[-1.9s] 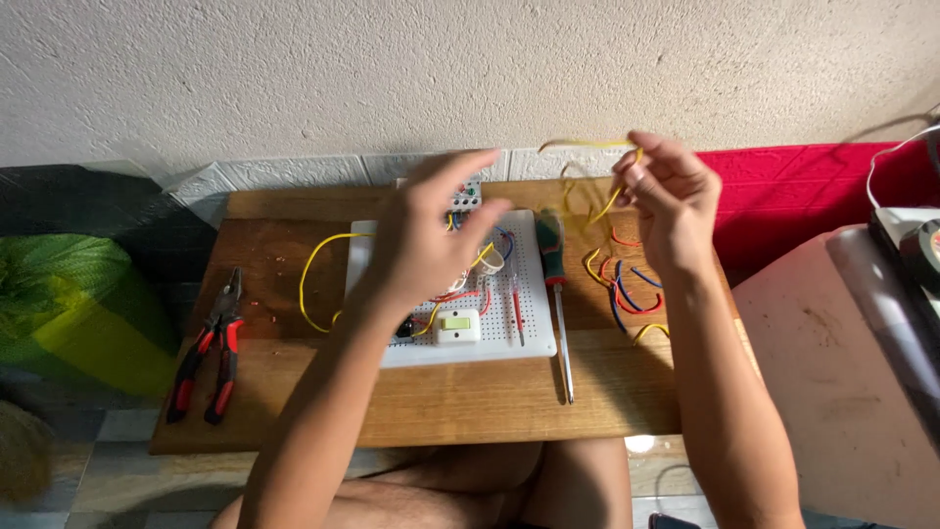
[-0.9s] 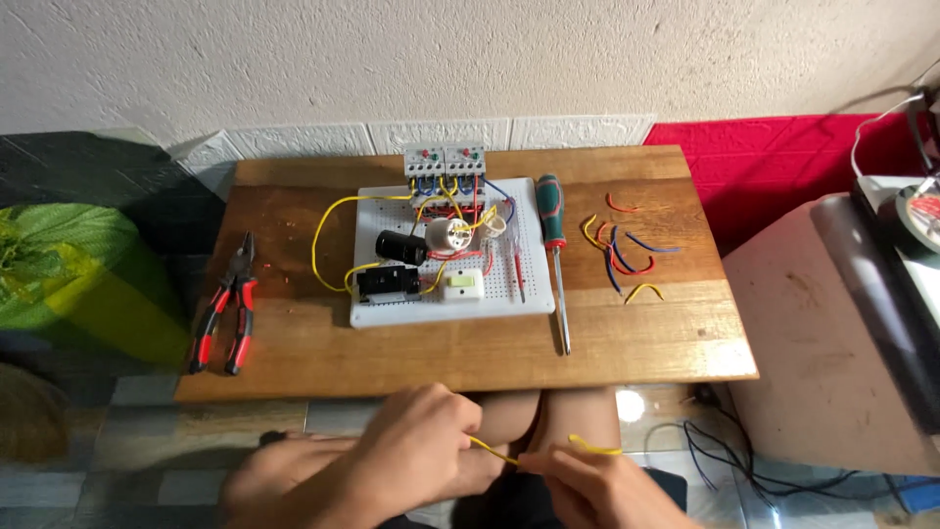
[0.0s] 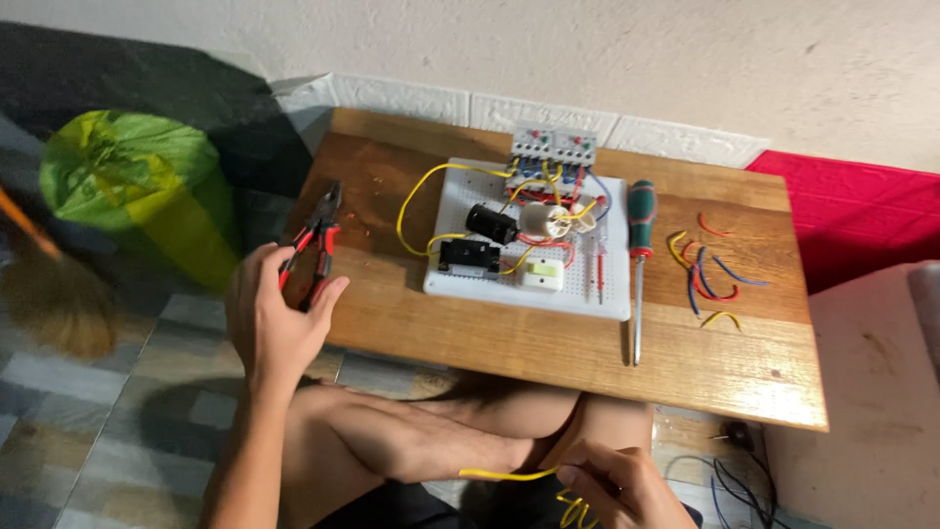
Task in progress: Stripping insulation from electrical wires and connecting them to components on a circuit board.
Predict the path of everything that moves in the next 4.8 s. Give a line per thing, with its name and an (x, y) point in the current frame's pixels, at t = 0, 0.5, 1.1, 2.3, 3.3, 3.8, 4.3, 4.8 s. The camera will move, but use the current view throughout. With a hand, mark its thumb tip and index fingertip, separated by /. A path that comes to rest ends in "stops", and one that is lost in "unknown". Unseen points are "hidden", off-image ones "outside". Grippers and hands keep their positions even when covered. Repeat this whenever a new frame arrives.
red and black pliers: (319, 232) (294, 224) (466, 143) (442, 296) (368, 312) (527, 185) (573, 180) (577, 150)
long tangled yellow wire: (574, 504) (652, 215) (637, 159) (632, 178) (618, 174) (621, 168) (615, 172) (616, 177)
left hand: (340, 281)/(293, 254) (293, 251)/(295, 257) (447, 148)/(451, 163) (380, 347)/(424, 308) (356, 336)/(369, 311) (493, 187)/(531, 163) (535, 239)/(541, 203) (536, 205)/(547, 186)
right hand: (559, 473)/(567, 485) (682, 165)/(677, 185) (658, 132)/(648, 141) (658, 143)/(665, 109) (642, 151)/(636, 141) (644, 153)/(642, 137) (644, 152)/(636, 142) (659, 147)/(652, 140)

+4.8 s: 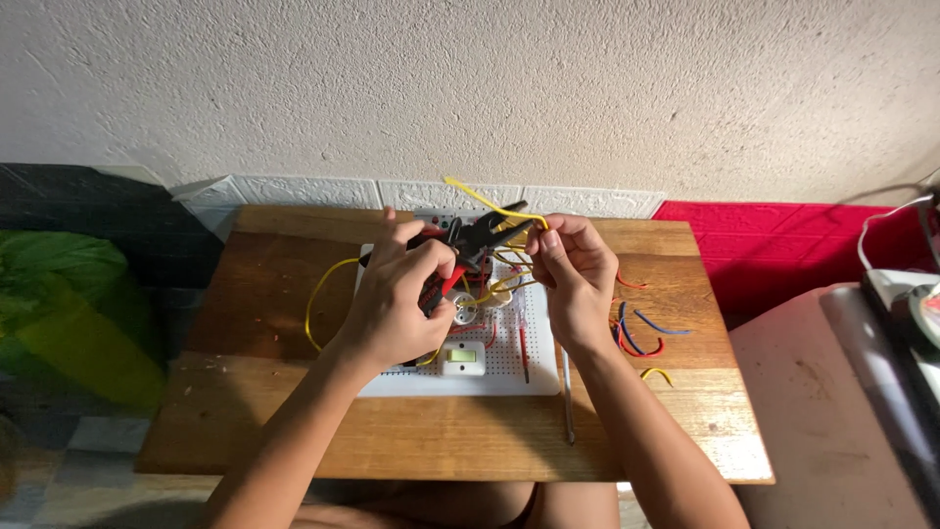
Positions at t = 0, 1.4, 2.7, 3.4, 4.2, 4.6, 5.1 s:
red and black pliers: (464, 244) (461, 292) (450, 293) (448, 293) (414, 275) (436, 278) (460, 286)
long tangled yellow wire: (513, 262) (456, 311) (449, 324) (457, 319) (592, 238) (576, 261) (576, 261)
short yellow wire piece: hidden hidden hidden hidden (362, 266) (428, 274) (448, 329)
left hand: (438, 297)/(441, 282) (462, 315)/(445, 332) (423, 298)/(421, 280) (426, 304)/(424, 287) (401, 288)/(399, 281) (420, 282)/(415, 270) (438, 300)/(431, 270)
right hand: (548, 229)/(539, 223) (503, 296)/(496, 289) (492, 300)/(482, 298) (494, 299)/(483, 303) (675, 206)/(671, 205) (587, 217)/(581, 197) (467, 313)/(449, 297)

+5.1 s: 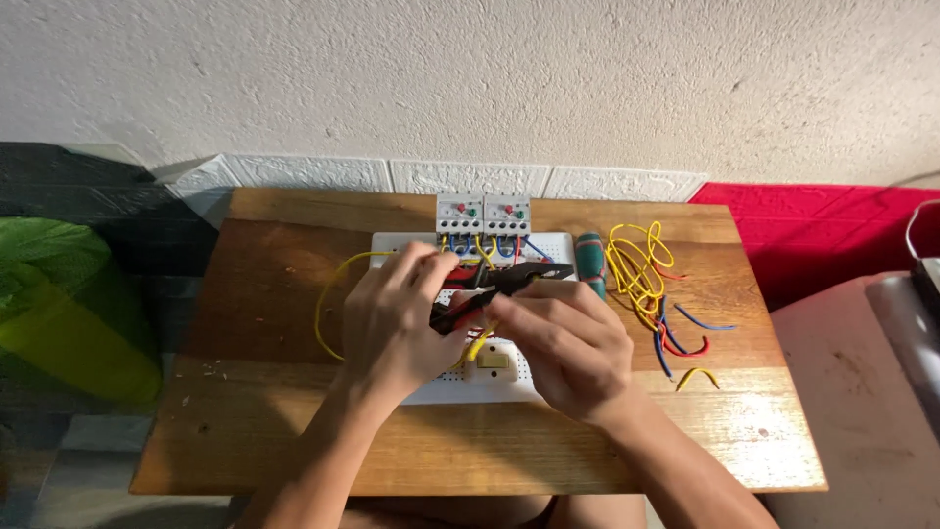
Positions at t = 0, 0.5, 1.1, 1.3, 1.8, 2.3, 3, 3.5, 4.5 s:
red and black pliers: (492, 285) (468, 263) (438, 266) (462, 271) (502, 282) (502, 294) stops
short yellow wire piece: (483, 338) (705, 231) (551, 253) (550, 257) (548, 277) (538, 296) (534, 295) stops
left hand: (466, 301)/(459, 268) (456, 283)/(434, 312) (456, 302)/(431, 328) (479, 310)/(452, 329) (491, 310)/(448, 324) (485, 311)/(451, 321) stops
right hand: (510, 322)/(491, 305) (696, 242)/(689, 236) (573, 266)/(551, 249) (561, 271)/(549, 261) (566, 272)/(551, 281) (558, 290)/(543, 294) (552, 289)/(539, 290) (552, 289)/(537, 289) (550, 293)/(542, 306)

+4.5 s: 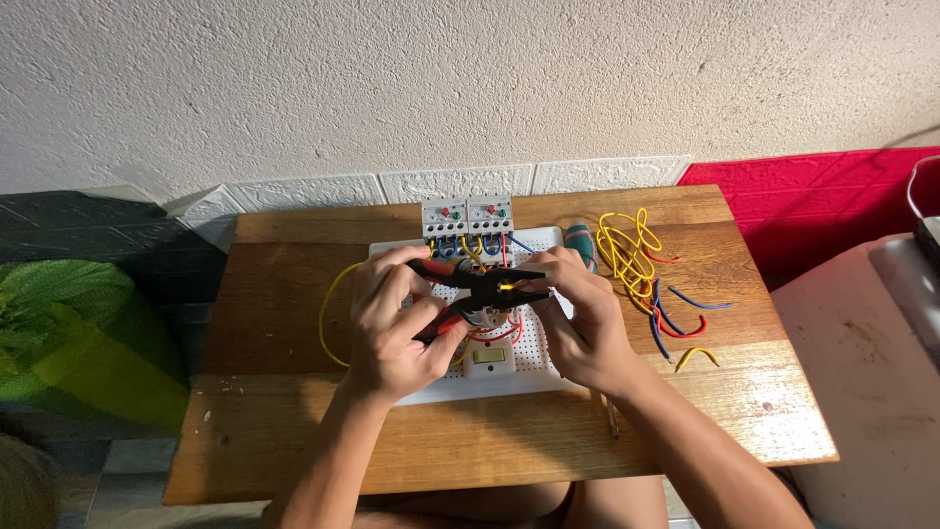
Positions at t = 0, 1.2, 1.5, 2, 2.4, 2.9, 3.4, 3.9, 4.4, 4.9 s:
red and black pliers: (479, 288) (485, 304) (487, 303) (485, 305) (481, 304) (479, 313) (479, 314) stops
short yellow wire piece: (508, 287) (513, 301) (515, 302) (514, 304) (513, 303) (508, 311) (507, 315) stops
left hand: (466, 303)/(439, 321) (474, 305)/(447, 312) (480, 306)/(449, 317) (467, 303)/(448, 320) (441, 301)/(437, 257) (441, 309)/(456, 278) (439, 307)/(454, 273) (434, 312)/(460, 264) (439, 309)/(458, 276) (438, 313)/(459, 292)
right hand: (526, 285)/(520, 298) (519, 299)/(504, 305) (521, 299)/(510, 298) (521, 300)/(520, 315) (515, 298)/(517, 317) (512, 308)/(508, 315) (513, 312)/(508, 306) (527, 315)/(507, 315) (517, 317)/(506, 318) (508, 321)/(503, 312)

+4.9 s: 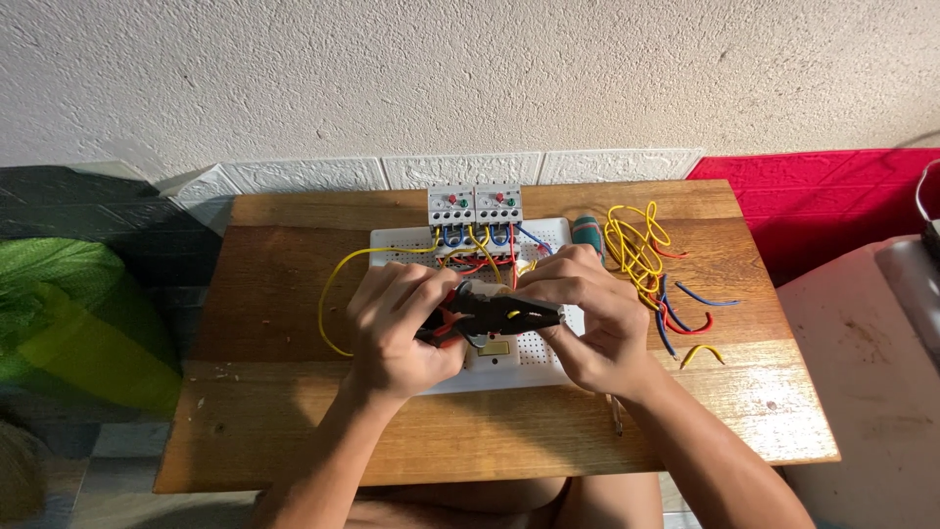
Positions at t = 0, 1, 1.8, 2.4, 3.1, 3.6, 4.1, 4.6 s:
red and black pliers: (480, 312) (481, 321) (482, 318) (483, 318) (483, 315) (480, 305) (476, 292) (477, 302)
left hand: (444, 305)/(468, 283) (435, 312)/(466, 269) (456, 302)/(465, 292) (447, 301)/(463, 277) (450, 306)/(461, 295) (445, 298)/(456, 286) (447, 275)/(457, 262) (435, 292)/(452, 282)
right hand: (519, 315)/(514, 305) (552, 313)/(509, 315) (572, 300)/(510, 311) (573, 297)/(512, 309) (536, 305)/(515, 309) (538, 291)/(517, 299) (550, 277)/(520, 291) (531, 290)/(512, 296)

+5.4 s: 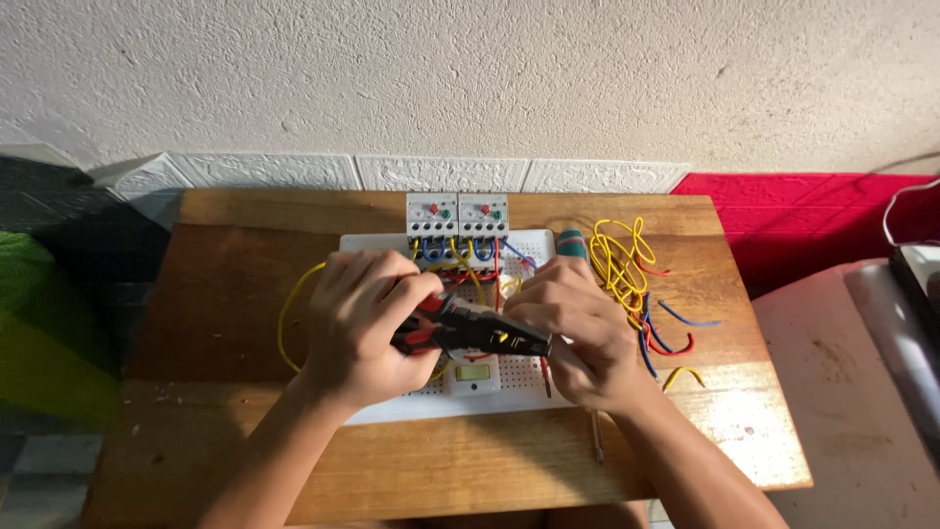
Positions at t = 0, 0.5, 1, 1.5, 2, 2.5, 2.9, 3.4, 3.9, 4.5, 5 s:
short yellow wire piece: (501, 335) (504, 337) (500, 328) (498, 318) (498, 316) (499, 323) (497, 331) (501, 330) (497, 332) stops
right hand: (533, 322)/(500, 331) (524, 324)/(499, 327) (508, 338)/(495, 323) (510, 326)/(497, 325) (509, 321)/(507, 343) (519, 312)/(503, 311) (521, 316)/(498, 318) (510, 319)/(506, 315) (535, 312)/(509, 325) (554, 309)/(506, 328) (535, 326)/(495, 322)

